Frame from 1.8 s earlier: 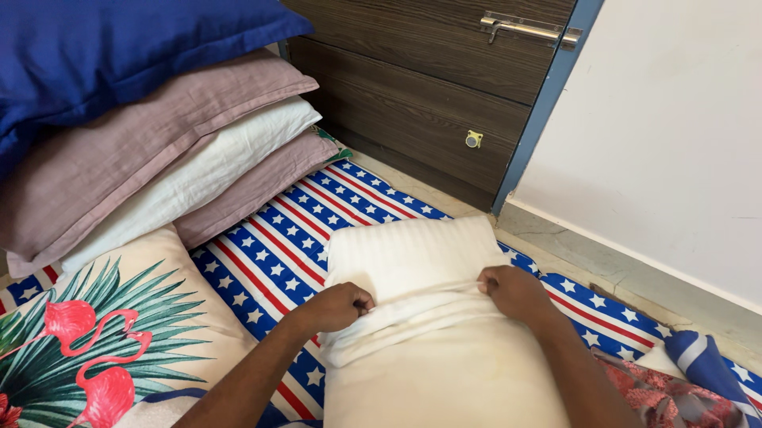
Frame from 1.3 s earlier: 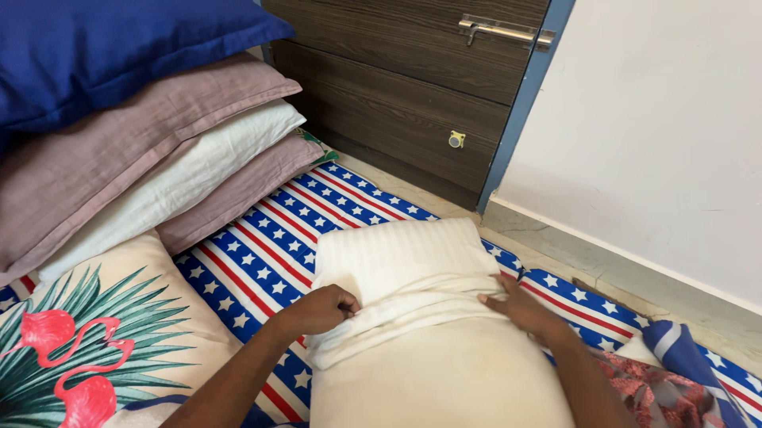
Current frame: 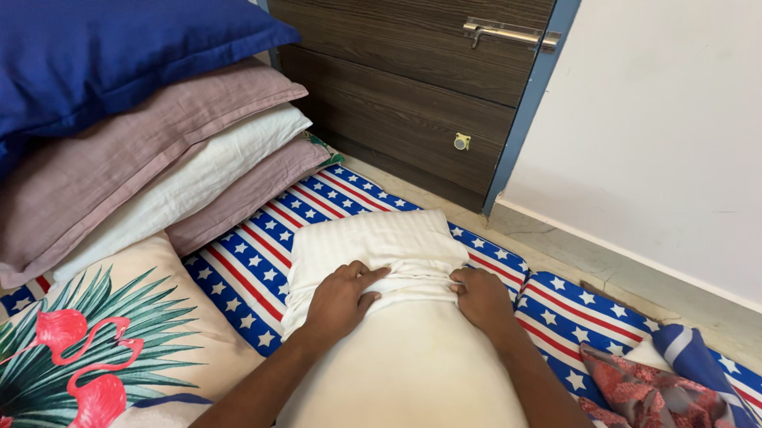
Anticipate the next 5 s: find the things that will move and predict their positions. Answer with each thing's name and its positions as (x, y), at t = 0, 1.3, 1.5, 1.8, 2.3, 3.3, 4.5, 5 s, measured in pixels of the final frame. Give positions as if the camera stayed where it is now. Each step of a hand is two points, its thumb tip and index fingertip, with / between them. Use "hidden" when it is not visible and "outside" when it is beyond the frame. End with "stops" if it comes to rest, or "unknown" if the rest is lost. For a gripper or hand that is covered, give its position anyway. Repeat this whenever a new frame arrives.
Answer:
white striped pillowcase: (375, 256) (384, 271) (384, 272) (387, 272) (385, 282) (355, 241) (367, 223) (361, 236)
cream white pillow: (402, 354) (410, 404) (398, 412) (392, 412) (392, 417) (366, 355) (381, 327) (412, 331)
left hand: (379, 298)/(388, 269) (387, 328)/(395, 324) (393, 339)/(395, 324) (358, 331)/(363, 317) (340, 343)/(338, 339) (304, 284)/(285, 281) (310, 272)/(319, 269) (317, 267)/(328, 276)
right hand: (454, 288)/(453, 280) (451, 300)/(454, 300) (400, 313)/(402, 299) (409, 323)/(403, 324) (398, 328)/(405, 329) (369, 298)/(355, 280) (326, 267)/(323, 248) (346, 305)/(338, 300)

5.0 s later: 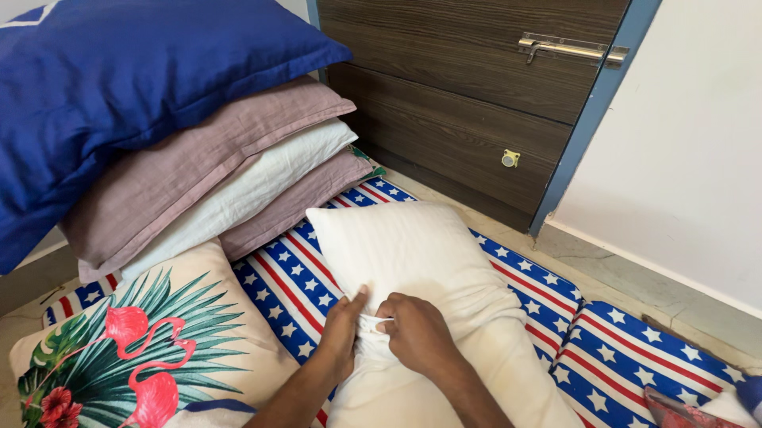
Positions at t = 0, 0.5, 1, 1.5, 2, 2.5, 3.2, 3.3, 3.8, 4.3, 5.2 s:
white striped pillowcase: (407, 259) (405, 264) (406, 269) (405, 267) (408, 271) (410, 278) (367, 183) (369, 217) (344, 251) (431, 241) (442, 267)
cream white pillow: (458, 363) (421, 378) (420, 394) (441, 404) (447, 402) (446, 412) (445, 368) (385, 375) (358, 367) (442, 357) (452, 377)
left hand: (362, 288)/(372, 297) (361, 293)/(354, 288) (349, 296)/(344, 292) (420, 364)/(414, 328) (406, 355)/(411, 336) (405, 355)/(411, 335) (427, 333)/(415, 311) (370, 294)/(369, 283) (302, 282)/(312, 288) (332, 293)/(340, 289) (368, 323)/(372, 319)
right hand: (390, 329)/(383, 324) (415, 322)/(417, 318) (467, 339)/(443, 300) (470, 336)/(462, 326) (500, 341)/(496, 303) (498, 358)/(507, 347) (391, 255)/(380, 243) (331, 291)/(328, 277) (417, 307)/(450, 282) (515, 294)/(547, 268) (394, 317)/(394, 315)

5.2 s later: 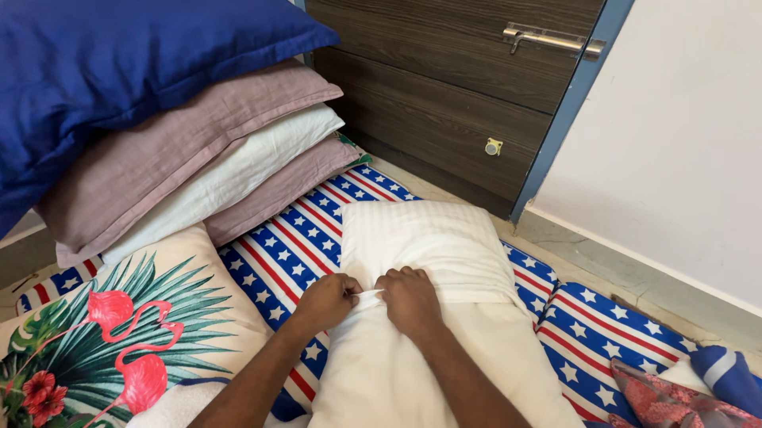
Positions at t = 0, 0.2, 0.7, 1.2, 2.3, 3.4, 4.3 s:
white striped pillowcase: (426, 247) (427, 248) (419, 252) (419, 254) (416, 249) (420, 262) (434, 241)
cream white pillow: (435, 351) (439, 352) (435, 362) (430, 371) (420, 360) (433, 376) (436, 359)
left hand: (354, 302)/(358, 298) (355, 308)/(360, 301) (359, 318)/(363, 297) (358, 337)/(358, 324) (390, 317)/(396, 291) (396, 329)/(390, 312) (378, 291)/(382, 275)
right hand: (380, 295)/(380, 293) (378, 303)/(381, 309) (380, 310)/(373, 293) (390, 328)/(381, 319) (448, 315)/(431, 298) (509, 321)/(501, 311) (526, 277)/(531, 275)

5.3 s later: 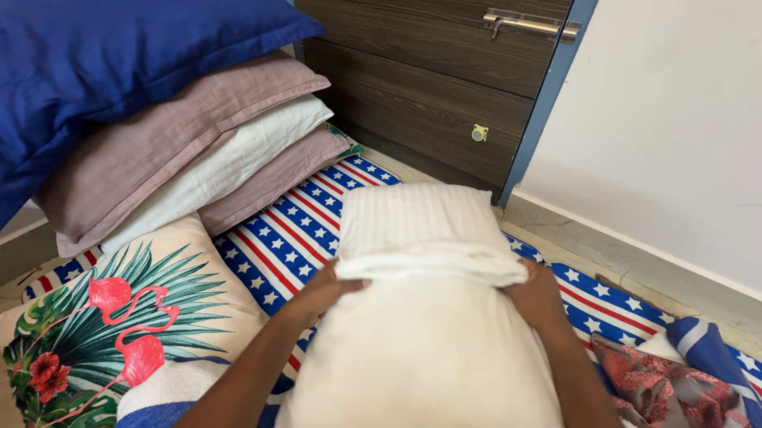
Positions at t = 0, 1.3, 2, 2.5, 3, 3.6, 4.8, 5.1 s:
white striped pillowcase: (423, 232) (411, 207) (410, 212) (412, 211) (412, 212) stops
cream white pillow: (423, 339) (425, 313) (429, 320) (436, 322) (434, 322) (419, 329) (404, 336) (406, 328)
left hand: (372, 277)/(352, 254) (357, 248)/(364, 241) (350, 247)/(351, 239) (360, 293)/(350, 291) (369, 270)/(378, 250) (378, 293)/(336, 247) (354, 267)/(356, 265) (348, 262)/(348, 262)
right hand: (492, 280)/(501, 262) (363, 238)/(357, 229) (362, 281)/(367, 238) (402, 264)/(389, 247) (397, 260)/(387, 247) (405, 268)/(394, 250) (419, 292)/(412, 282) (439, 281)/(431, 262)

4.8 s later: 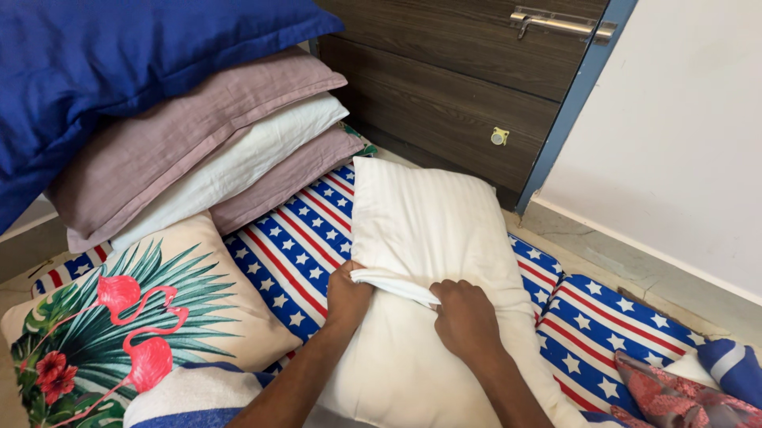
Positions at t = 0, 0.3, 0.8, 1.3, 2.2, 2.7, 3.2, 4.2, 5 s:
white striped pillowcase: (431, 232) (432, 226) (433, 228) (435, 228) (408, 222) (401, 231) (409, 234) (418, 228) (425, 230)
cream white pillow: (423, 351) (425, 342) (425, 353) (435, 350) (431, 333) (436, 352) (438, 360) (448, 343) (430, 351)
left hand: (372, 276)/(373, 273) (366, 270)/(365, 269) (362, 272)/(364, 269) (356, 269)/(357, 268) (409, 279)/(421, 253) (496, 278)/(496, 271) (495, 275)/(499, 268) (436, 299)/(457, 273) (343, 306)/(331, 289)
right hand: (440, 305)/(433, 294) (462, 295)/(454, 275) (463, 309)/(462, 301) (484, 304)/(520, 293) (469, 282)/(500, 253) (470, 286)/(470, 285) (490, 322)/(504, 322) (513, 279)/(509, 267) (422, 341)/(430, 270)

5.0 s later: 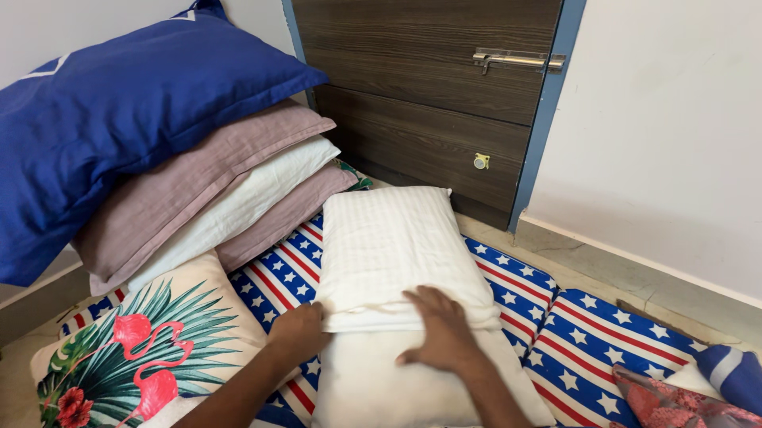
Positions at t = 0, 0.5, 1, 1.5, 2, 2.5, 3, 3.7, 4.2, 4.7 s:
cream white pillow: (411, 371) (426, 373) (429, 372) (431, 355) (441, 356) (442, 357) (443, 355) (415, 367) (422, 375) (414, 389)
left hand: (327, 333)/(316, 318) (321, 377)/(318, 368) (340, 367)/(338, 354) (324, 301)/(325, 307) (324, 332)/(313, 328) (339, 329)/(339, 325) (342, 324)/(336, 329) (356, 336)/(354, 315) (379, 370)/(373, 355) (381, 371)/(380, 318)
right hand: (400, 361)/(406, 293) (397, 345)/(401, 310) (347, 375)/(349, 316) (336, 376)/(330, 318) (370, 334)/(369, 304) (370, 334)/(364, 305) (364, 338)/(366, 305) (384, 349)/(382, 308) (404, 332)/(396, 326) (424, 350)/(410, 340)

